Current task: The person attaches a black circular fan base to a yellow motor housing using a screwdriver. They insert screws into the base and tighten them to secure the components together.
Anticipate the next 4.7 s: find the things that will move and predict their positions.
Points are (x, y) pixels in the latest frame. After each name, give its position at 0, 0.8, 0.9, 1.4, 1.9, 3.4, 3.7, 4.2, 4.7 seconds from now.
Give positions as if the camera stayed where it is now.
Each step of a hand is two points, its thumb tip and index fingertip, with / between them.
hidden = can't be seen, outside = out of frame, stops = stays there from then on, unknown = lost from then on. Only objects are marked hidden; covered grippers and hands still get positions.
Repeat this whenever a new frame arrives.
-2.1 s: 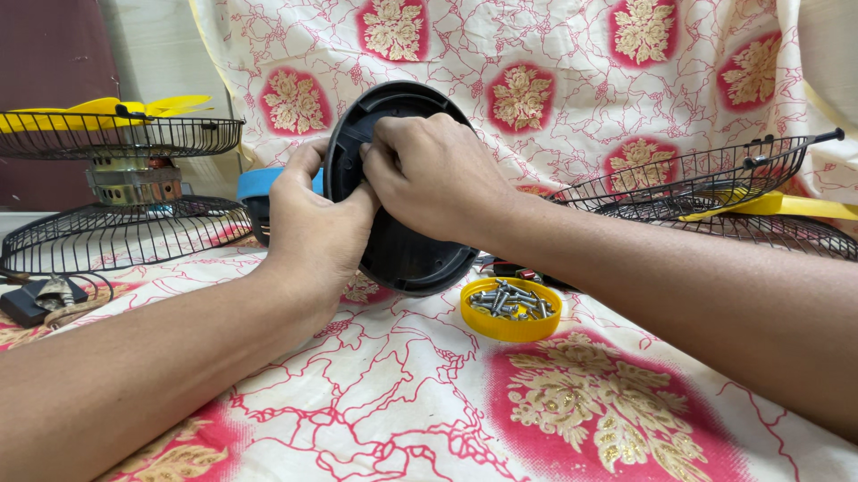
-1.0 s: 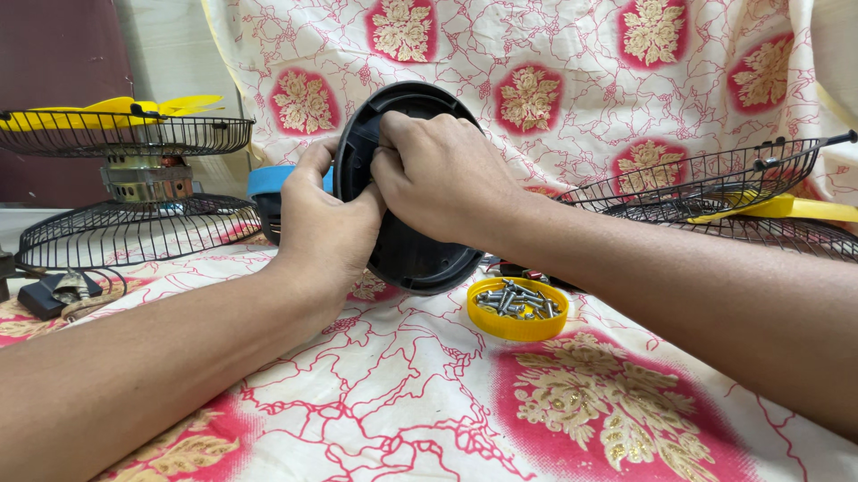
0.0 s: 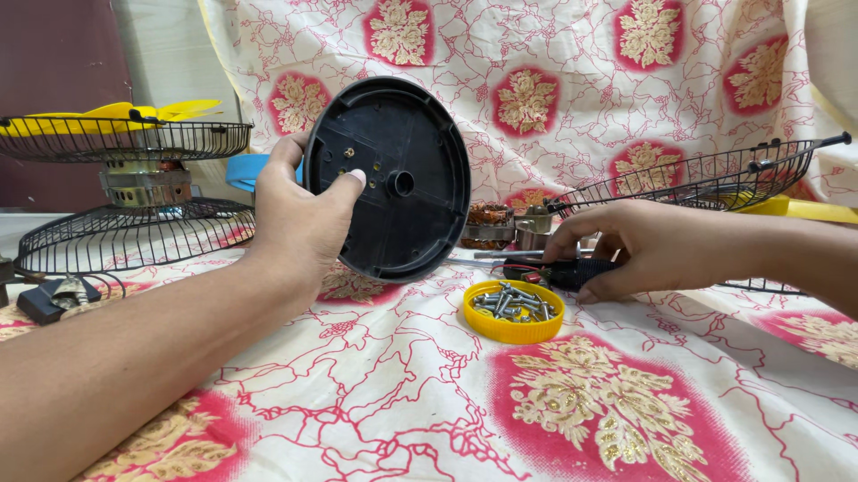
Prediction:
black-handled screwdriver: (552, 272) (534, 187) (529, 185) (521, 173) (522, 169) (504, 174) (505, 174) (496, 172) (493, 184)
small brass-colored screw: (349, 153) (349, 153) (349, 153) (349, 153) (371, 151) (366, 132) (369, 140) (362, 143) (362, 149)
left hand: (360, 176)/(334, 143) (351, 166)/(328, 128) (356, 167)/(332, 129) (373, 177)/(353, 141) (377, 172)/(353, 133) (357, 155)/(341, 111) (361, 165)/(345, 121) (355, 168)/(338, 121) (355, 169)/(339, 122)
right hand: (584, 301)/(542, 265) (583, 203)/(573, 187) (571, 204)/(561, 187) (561, 193)/(555, 174) (566, 190)/(564, 158) (555, 232)/(545, 177) (561, 202)/(546, 169) (553, 215)/(553, 180) (553, 219)/(551, 199)

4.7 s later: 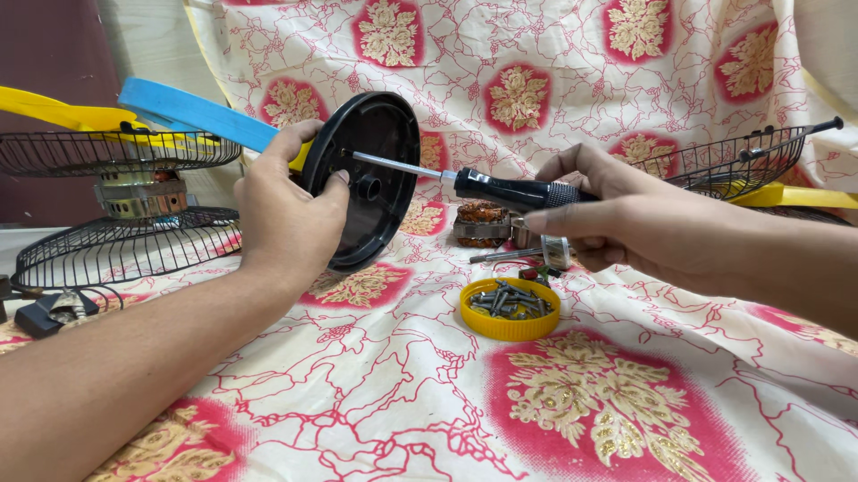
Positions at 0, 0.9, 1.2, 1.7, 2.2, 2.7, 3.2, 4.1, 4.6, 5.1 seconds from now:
right hand: (542, 217)/(540, 198) (552, 208)/(544, 189) (562, 193)/(556, 187) (551, 187)/(544, 191) (552, 171)/(539, 181) (564, 208)/(551, 183) (555, 170)/(554, 183) (549, 187)/(525, 213) (561, 171)/(543, 201) (544, 211)/(529, 195)

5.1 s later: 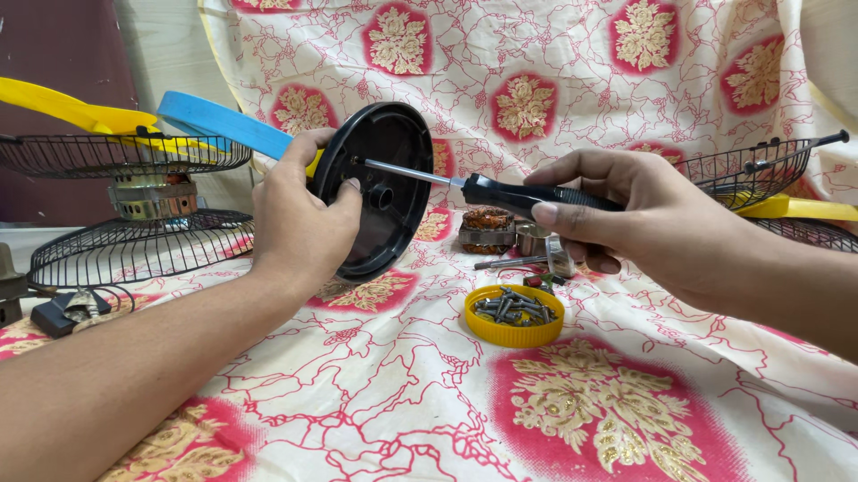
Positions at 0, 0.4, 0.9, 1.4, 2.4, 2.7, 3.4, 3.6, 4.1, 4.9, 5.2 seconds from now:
black round fan base with blue and yellow arm: (374, 191) (378, 194) (376, 192) (376, 192) (392, 133) (385, 86) (367, 94) (350, 103) (386, 148) (401, 183) (412, 186)
black-handled screwdriver: (485, 191) (489, 194) (494, 173) (492, 183) (508, 203) (504, 195) (507, 179) (524, 182) (539, 240) (550, 272) (562, 276)
small brass-colored screw: (357, 159) (357, 163) (352, 162) (353, 162) (368, 126) (357, 107) (402, 158) stops
left hand: (353, 181)/(341, 140) (355, 184)/(342, 144) (351, 183)/(337, 141) (352, 184)/(338, 141) (366, 143)/(319, 77) (352, 124)/(290, 56) (338, 109)/(276, 55) (327, 112)/(266, 61) (352, 156)/(313, 105) (379, 184)/(346, 105) (386, 184)/(360, 124)
right hand: (548, 217)/(533, 200) (566, 200)/(552, 225) (551, 199)/(550, 187) (546, 221)/(542, 192) (557, 258)/(555, 218) (560, 251)/(557, 208) (593, 181)/(543, 190) (585, 180)/(554, 202) (567, 244)/(550, 235) (559, 285)/(559, 267) (556, 254)/(562, 237)

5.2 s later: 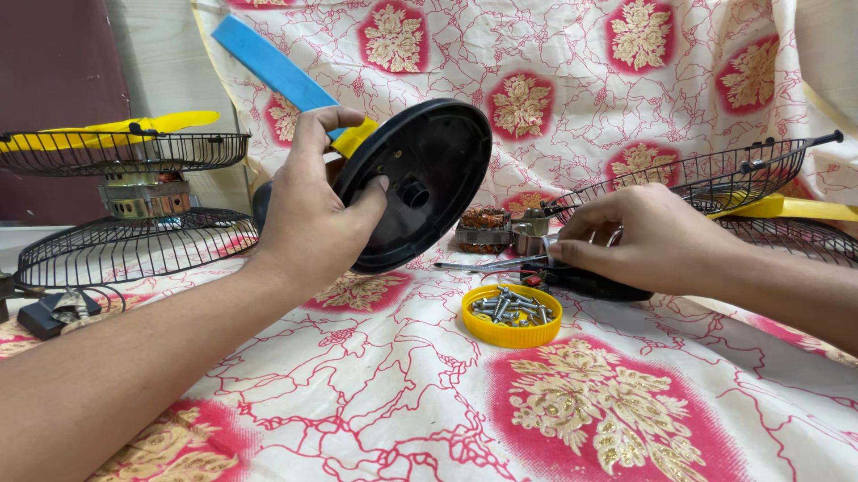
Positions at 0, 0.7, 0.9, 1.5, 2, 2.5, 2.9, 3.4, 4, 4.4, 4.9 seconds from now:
black round fan base with blue and yellow arm: (409, 185) (418, 192) (420, 193) (416, 186) (415, 174) (406, 156) (403, 156) (406, 161) stops
small silver screw: hidden hidden hidden hidden hidden hidden hidden (502, 261) (509, 270) (511, 293) (499, 309)
left hand: (382, 183)/(356, 122) (390, 188)/(368, 142) (392, 189)/(368, 141) (386, 182)/(357, 139) (379, 172)/(348, 135) (358, 158)/(326, 129) (356, 156)/(324, 129) (358, 158)/(328, 132) (360, 157)/(334, 137) (359, 156)/(354, 154) (360, 156)/(355, 151)
right hand: (552, 254)/(559, 236) (552, 304)/(526, 309) (537, 314)/(526, 308) (524, 323)/(535, 316) (531, 319)/(530, 309) (524, 325)/(530, 323) (525, 315)/(515, 315) (517, 274)/(511, 271) (529, 274)/(514, 274) (533, 298)/(513, 291) (515, 311)/(496, 302)

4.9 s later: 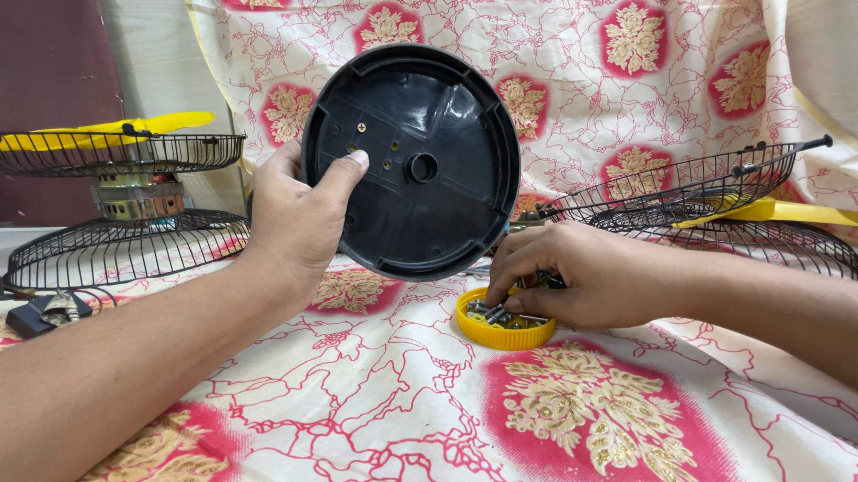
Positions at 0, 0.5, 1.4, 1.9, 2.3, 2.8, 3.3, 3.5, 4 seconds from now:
black round fan base with blue and yellow arm: (410, 162) (409, 162) (413, 164) (416, 171) stops
small silver screw: (497, 311) (494, 274) (399, 170) (401, 170) (401, 179) (406, 178) (415, 182) (420, 182) (412, 181)
left hand: (360, 156)/(354, 151) (360, 156)/(352, 151) (372, 157)/(365, 155) (379, 165)/(359, 157) (381, 167)/(357, 162) (383, 168)/(355, 158) (396, 177)/(362, 167) stops
right hand: (513, 313)/(494, 303) (507, 269)/(499, 268) (406, 179)/(416, 162) (406, 164)/(429, 169) (408, 180)/(414, 182) (416, 176)/(414, 186) (424, 169)/(425, 207) (433, 167)/(426, 206) (425, 180)/(416, 207)

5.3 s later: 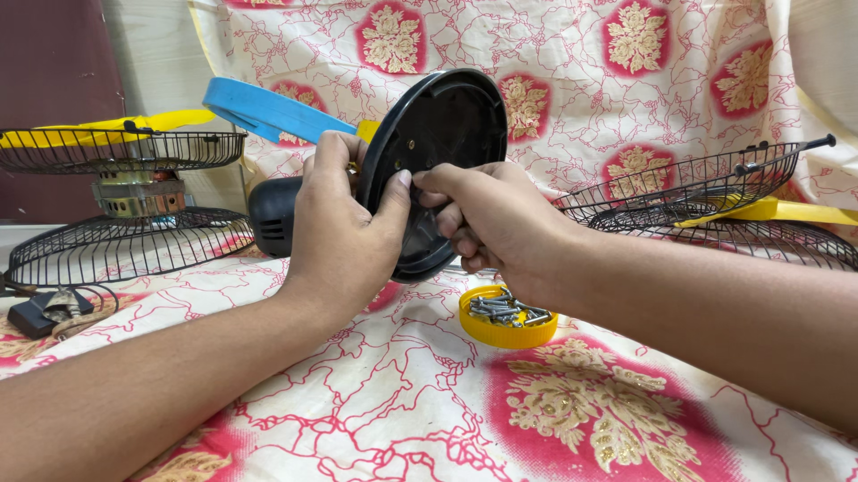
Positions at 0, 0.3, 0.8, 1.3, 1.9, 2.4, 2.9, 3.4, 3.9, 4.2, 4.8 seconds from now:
black round fan base with blue and yellow arm: (432, 174) (438, 178) (440, 178) (420, 191) (391, 196) (392, 194) (393, 194) (393, 196) (395, 195) (396, 179) (396, 189)
black-handled screwdriver: (560, 281) (560, 281) (560, 281) (560, 281) (580, 250) (542, 196) (533, 214) (531, 207) (534, 196) (548, 174) (546, 169)
small silver screw: (417, 182) (433, 180) (434, 175) (416, 187) (416, 187) (407, 193) (398, 199) (397, 191) (398, 189) (398, 177) (396, 187)
left hand: (404, 174)/(366, 164) (412, 187)/(371, 165) (411, 198)/(374, 164) (391, 196)/(356, 147) (377, 206)/(345, 145) (384, 188)/(350, 151) (387, 190)/(349, 151) (389, 195)/(347, 151) (388, 193)/(346, 152) (380, 184)/(335, 134) (377, 206)/(342, 131)
right hand: (427, 180)/(427, 206) (437, 180)/(429, 209) (439, 173)/(437, 209) (571, 257)/(581, 259) (603, 206)/(624, 229) (587, 215)/(592, 231) (571, 236)/(567, 226) (559, 233)/(566, 223) (573, 228)/(580, 194) (590, 204)/(598, 162) (609, 169)/(607, 151)

